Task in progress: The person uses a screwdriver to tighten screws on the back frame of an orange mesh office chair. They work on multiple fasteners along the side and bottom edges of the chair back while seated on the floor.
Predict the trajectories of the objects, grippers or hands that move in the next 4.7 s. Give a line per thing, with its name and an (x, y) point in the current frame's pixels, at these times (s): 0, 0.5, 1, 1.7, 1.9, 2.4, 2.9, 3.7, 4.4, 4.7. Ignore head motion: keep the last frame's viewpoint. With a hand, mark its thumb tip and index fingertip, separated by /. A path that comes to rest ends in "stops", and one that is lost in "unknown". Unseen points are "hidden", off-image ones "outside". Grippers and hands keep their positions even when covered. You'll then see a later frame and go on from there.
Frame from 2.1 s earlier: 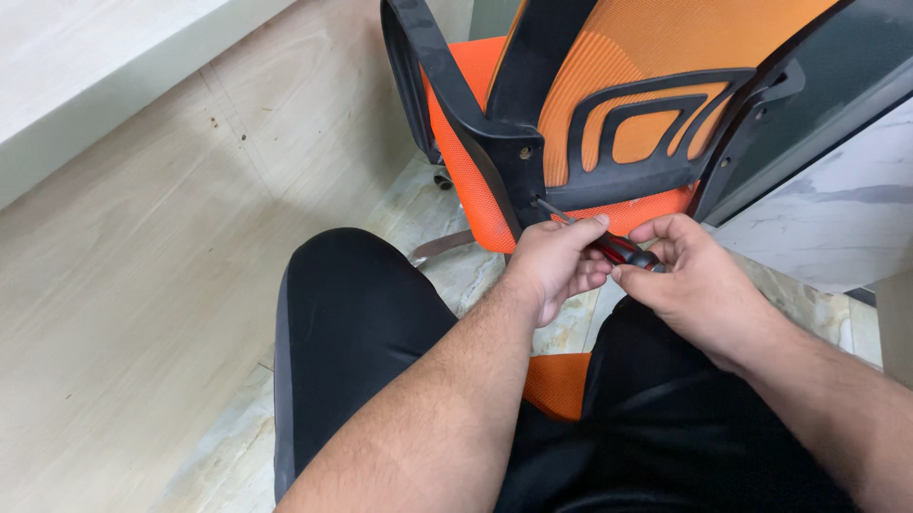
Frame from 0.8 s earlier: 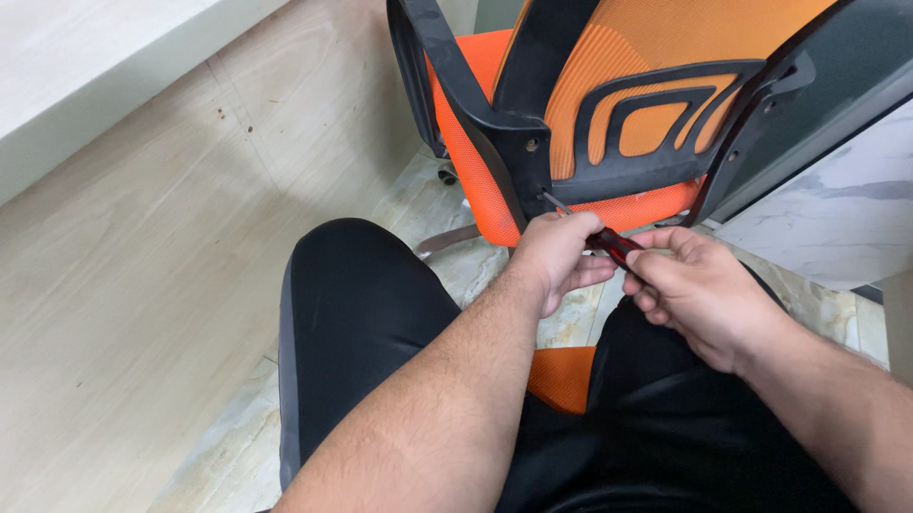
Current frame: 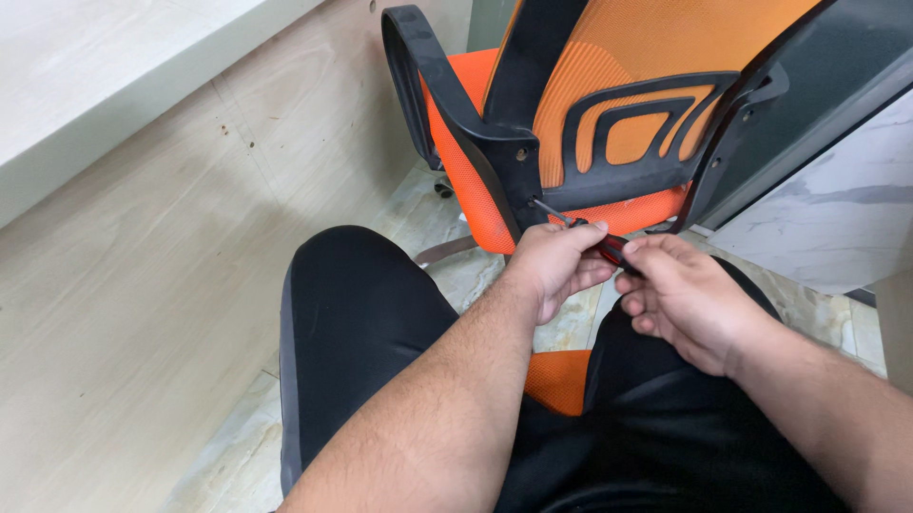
left hand: (601, 221)/(603, 239) (601, 222)/(601, 241) (602, 224)/(607, 237) (594, 224)/(595, 236) (600, 223)/(600, 239) (592, 217)/(595, 233) (592, 213)/(594, 226) (584, 216)/(584, 229) (534, 204)/(502, 198) (548, 192)/(511, 194)
right hand: (635, 251)/(626, 259) (638, 245)/(631, 249) (635, 244)/(627, 248) (629, 250)/(624, 254) (614, 265)/(621, 250) (617, 274)/(619, 252) (613, 269)/(619, 229) (622, 236)/(611, 257) (636, 220)/(625, 240) (623, 238)/(608, 255)

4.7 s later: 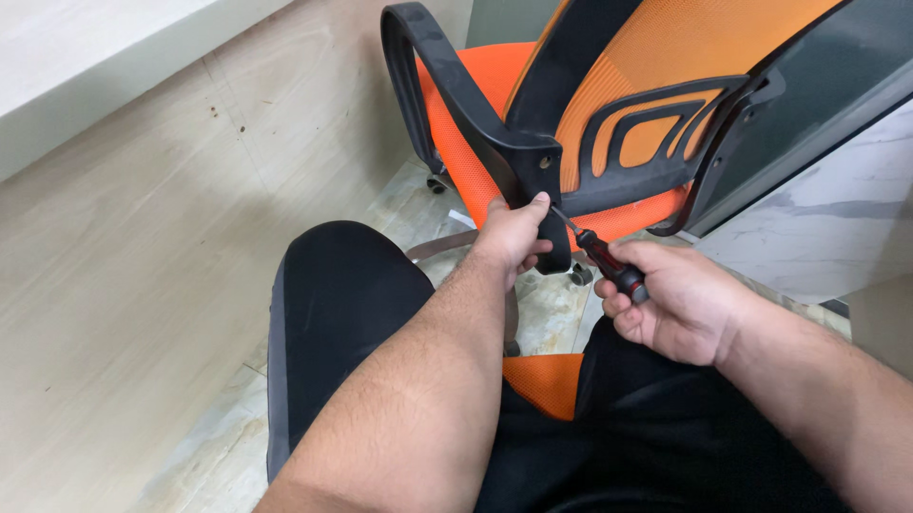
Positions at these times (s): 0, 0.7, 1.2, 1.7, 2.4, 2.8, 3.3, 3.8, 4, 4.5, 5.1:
red and black screwdriver: (595, 249) (707, 226) (704, 231) (718, 238) (721, 247) (742, 236) (754, 238) stops
orange mesh office chair: (596, 121) (588, 122) (586, 127) (577, 136) (554, 134) (563, 138) (572, 141) stops
left hand: (544, 198)/(506, 199) (474, 166)/(471, 180) (542, 199)/(499, 216) (527, 193)/(546, 221) (507, 194)/(505, 218) (540, 197)/(550, 224) (545, 198)/(553, 224) (546, 200)/(556, 223) (547, 201)/(557, 223) (559, 217)/(550, 239) (673, 240)/(667, 257)
right hand: (616, 246)/(601, 263) (725, 237)/(718, 251) (718, 240)/(703, 247) (739, 248)/(720, 259) (747, 265)/(732, 268) (761, 256)/(739, 249) (774, 259)/(753, 249) (768, 263)/(745, 253) (768, 264)/(743, 254) (769, 258)/(744, 245) (775, 247)/(748, 241)

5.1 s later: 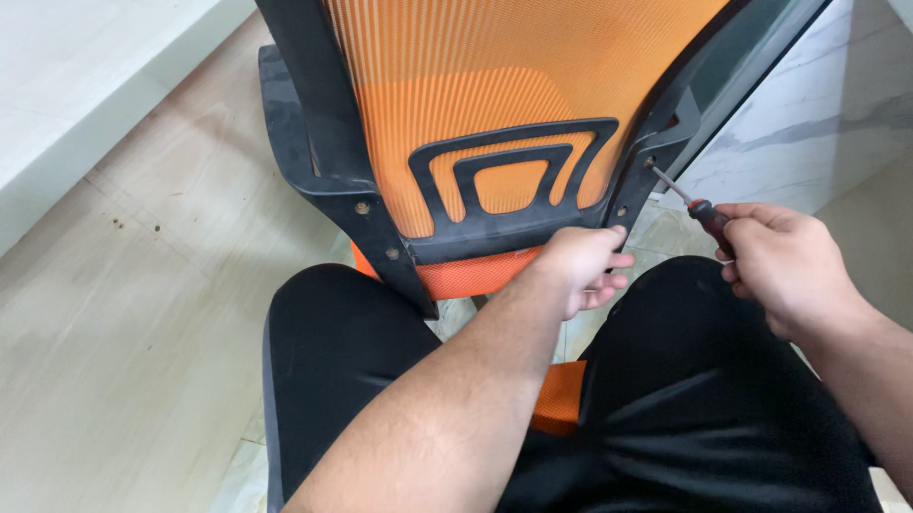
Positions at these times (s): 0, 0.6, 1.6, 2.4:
red and black screwdriver: (702, 212) (698, 209) (658, 218) (656, 219)
left hand: (622, 229)/(624, 244) (720, 211)/(724, 233) (525, 247)/(480, 220) (492, 248)/(446, 225)
right hand: (730, 224)/(703, 217) (726, 241)/(727, 223) (650, 246)/(658, 238) (646, 248)/(639, 215)

